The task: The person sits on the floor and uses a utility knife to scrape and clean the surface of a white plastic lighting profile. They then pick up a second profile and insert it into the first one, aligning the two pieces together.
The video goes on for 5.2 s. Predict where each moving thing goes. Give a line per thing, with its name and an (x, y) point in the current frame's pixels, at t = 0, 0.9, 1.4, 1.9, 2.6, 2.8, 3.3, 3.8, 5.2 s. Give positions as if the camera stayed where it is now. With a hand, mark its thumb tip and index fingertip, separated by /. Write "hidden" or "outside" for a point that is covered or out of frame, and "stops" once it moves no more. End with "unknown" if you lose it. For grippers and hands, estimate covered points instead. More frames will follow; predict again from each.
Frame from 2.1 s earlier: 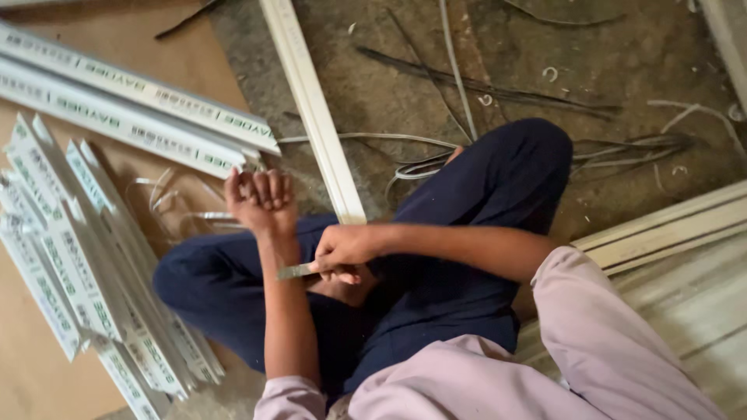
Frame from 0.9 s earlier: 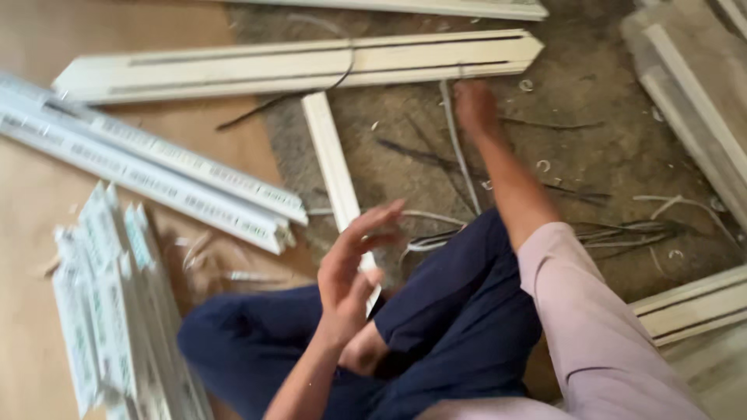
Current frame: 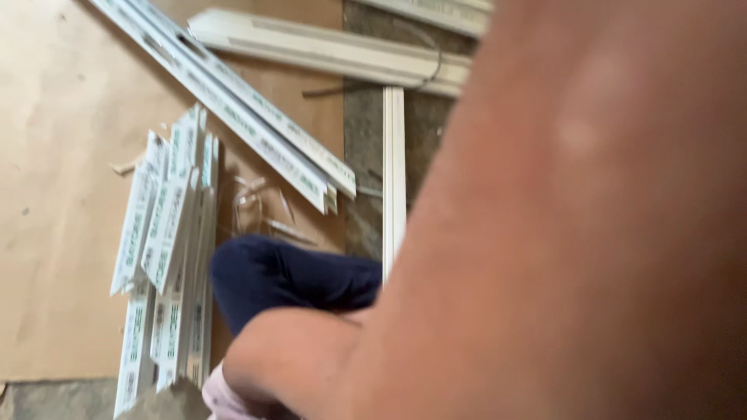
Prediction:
utility knife blade: hidden (479, 155) (486, 153) (457, 184) (417, 229) (413, 232) (418, 209) (407, 223) (412, 216)
left hand: (706, 277)/(719, 158) outside outside (516, 371)/(562, 303) (397, 235)/(398, 230) (397, 235)/(398, 232) (387, 231)/(386, 227) (381, 241)/(388, 237) (399, 243)/(403, 244)
right hand: (415, 206)/(412, 197) (471, 166)/(473, 153) (474, 164)/(477, 148) (475, 163)/(480, 148) (404, 238)/(408, 225) (402, 239)/(406, 228) (417, 228)/(415, 215) (400, 237)/(400, 225) (404, 223)/(404, 223)

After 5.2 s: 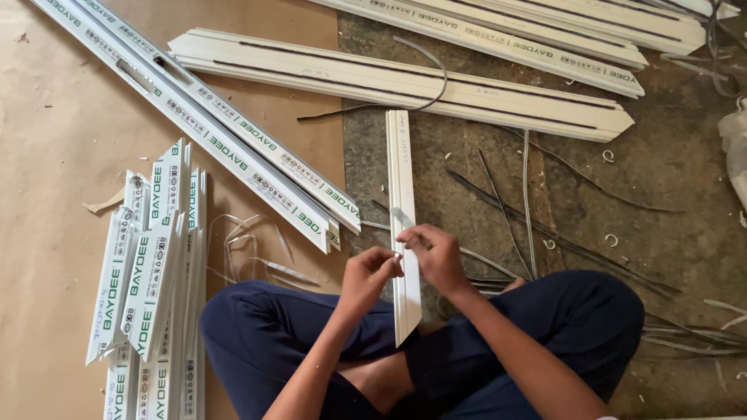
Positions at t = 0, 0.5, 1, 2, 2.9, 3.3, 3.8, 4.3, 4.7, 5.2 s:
small white plastic scrap: (397, 257) (396, 258) (398, 258) (398, 264) (408, 271) (414, 261) hidden hidden hidden hidden
curled white plastic shaving: (612, 240) (612, 240) (612, 240) (612, 240) (603, 238) (456, 247) (404, 262) (400, 254) (400, 262) (399, 256)
left hand: (396, 259)/(400, 260) (396, 259)/(397, 263) (397, 260)/(401, 261) (399, 264)/(396, 267) (410, 270)/(405, 268) (413, 261)/(416, 262) (403, 261)/(405, 254) (396, 255)/(401, 253) (400, 262)/(402, 258) (402, 257)/(400, 261)
right hand: (403, 237)/(402, 237) (399, 246)/(400, 246) (402, 243)/(408, 244) (417, 249)/(420, 247) (600, 232)/(614, 226) (469, 244)/(468, 234) (406, 264)/(410, 256) (407, 257)/(412, 250) (410, 250)/(414, 247) (407, 249)/(411, 243)

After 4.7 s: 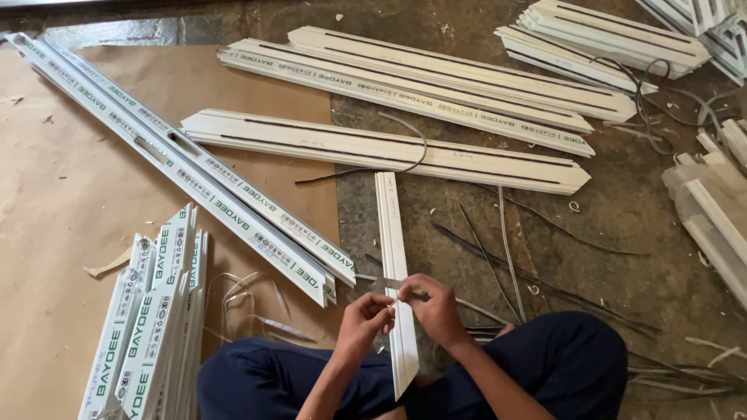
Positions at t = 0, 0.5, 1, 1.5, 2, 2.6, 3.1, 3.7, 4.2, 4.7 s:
utility knife blade: (403, 288) (394, 279) (402, 273) (406, 272) (402, 272) (394, 277) (396, 277) (394, 284) (399, 289) (400, 287)
right hand: (401, 295)/(404, 291) (398, 294)/(401, 287) (403, 282)/(406, 276) (406, 279)/(410, 274) (401, 281)/(405, 277) (395, 283)/(396, 277) (398, 285)/(398, 281) (388, 290)/(390, 282) (387, 296)/(388, 288) (392, 295)/(389, 290)

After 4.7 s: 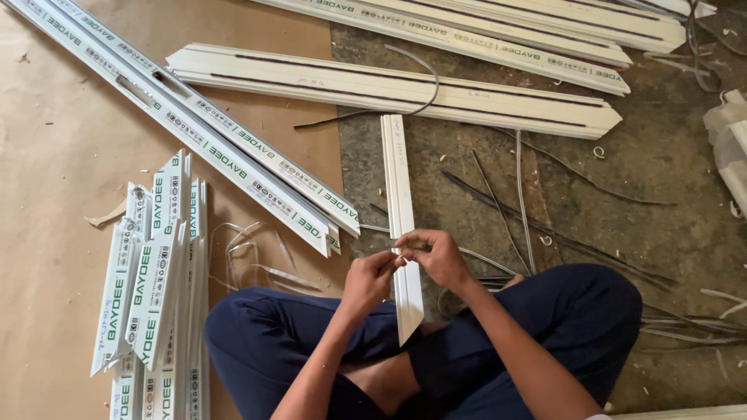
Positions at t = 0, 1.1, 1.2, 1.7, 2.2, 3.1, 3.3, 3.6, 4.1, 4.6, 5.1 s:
utility knife blade: (411, 244) (404, 234) (400, 236) (403, 240) (400, 240) (406, 232) (401, 249) (397, 249) (396, 261) (404, 250) (444, 246)
curled white plastic shaving: (399, 254) (393, 250) (391, 251) (393, 256) (394, 256) (387, 247) (385, 246) (385, 247) (383, 259) (395, 252) (375, 242)
left hand: (401, 262)/(401, 260) (395, 254)/(397, 258) (395, 255)/(396, 257) (393, 258)/(393, 257) (392, 259)/(392, 261) (386, 251)/(392, 257) (381, 252)/(389, 256) (381, 252)/(387, 259) (385, 258)/(390, 267) (396, 252)/(402, 261) (375, 250)/(384, 255)
right hand: (403, 252)/(400, 246) (402, 245)/(402, 233) (400, 248)/(400, 235) (399, 249)/(399, 238) (402, 251)/(400, 241) (409, 242)/(406, 223) (398, 254)/(393, 242) (394, 257)/(391, 246) (403, 259)/(406, 279) (414, 246)/(414, 268) (451, 227)/(455, 245)

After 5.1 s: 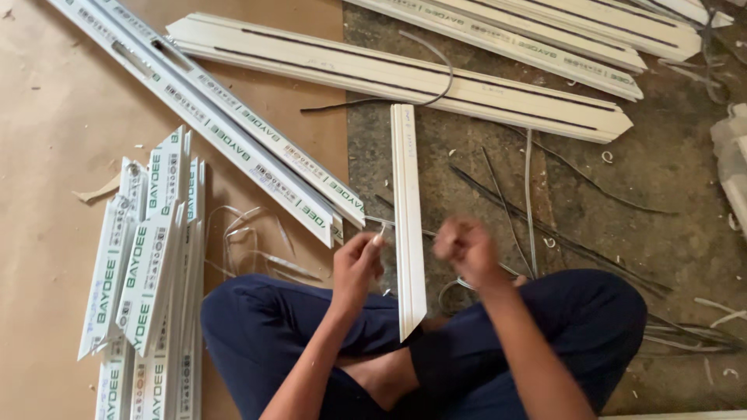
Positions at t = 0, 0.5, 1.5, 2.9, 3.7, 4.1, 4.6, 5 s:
utility knife blade: (449, 241) (401, 258) (495, 201) (425, 234) (406, 260) (480, 222) (399, 260) (400, 259)
curled white plastic shaving: (381, 233) (390, 256) (407, 276) (401, 258) (396, 261) (384, 247) (387, 259) (389, 258)
left hand: (380, 242)/(388, 247) (392, 256)/(398, 260) (402, 272)/(402, 267) (397, 255)/(404, 266) (396, 260)/(400, 274) (385, 256)/(391, 269) (389, 259)/(390, 276) (389, 258)/(390, 276)
right hand: (458, 223)/(461, 241) (410, 252)/(422, 274) (486, 203)/(486, 218) (414, 243)/(413, 246) (415, 256)/(422, 276) (490, 214)/(484, 238) (405, 258)/(416, 282) (408, 256)/(419, 277)

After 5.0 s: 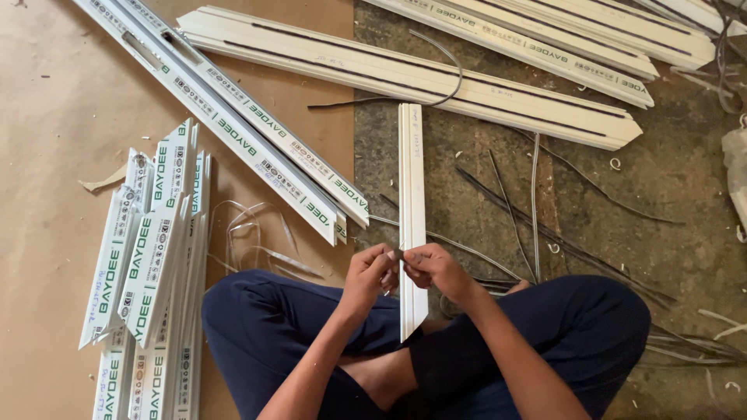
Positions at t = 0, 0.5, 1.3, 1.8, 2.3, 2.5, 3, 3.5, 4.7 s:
utility knife blade: (402, 254) (399, 252) (416, 246) (405, 260) (407, 255) (406, 258) (505, 202) (403, 256) (416, 234)
curled white plastic shaving: (391, 253) (392, 245) (406, 244) (398, 249) (399, 251) (399, 254) (427, 293) (394, 247) (394, 255)
left hand: (390, 253)/(392, 271) (392, 251)/(393, 249) (407, 256)/(407, 245) (397, 258)/(394, 257) (403, 266)/(401, 252) (404, 266)/(402, 251) (420, 294)/(420, 283) (392, 251)/(398, 253) (392, 256)/(401, 267)
right hand: (410, 251)/(420, 273) (409, 249)/(420, 274) (430, 236)/(433, 260) (420, 261)/(430, 278) (418, 250)/(433, 277) (418, 251)/(433, 278) (500, 200)/(497, 218) (414, 250)/(416, 272) (422, 244)/(413, 251)

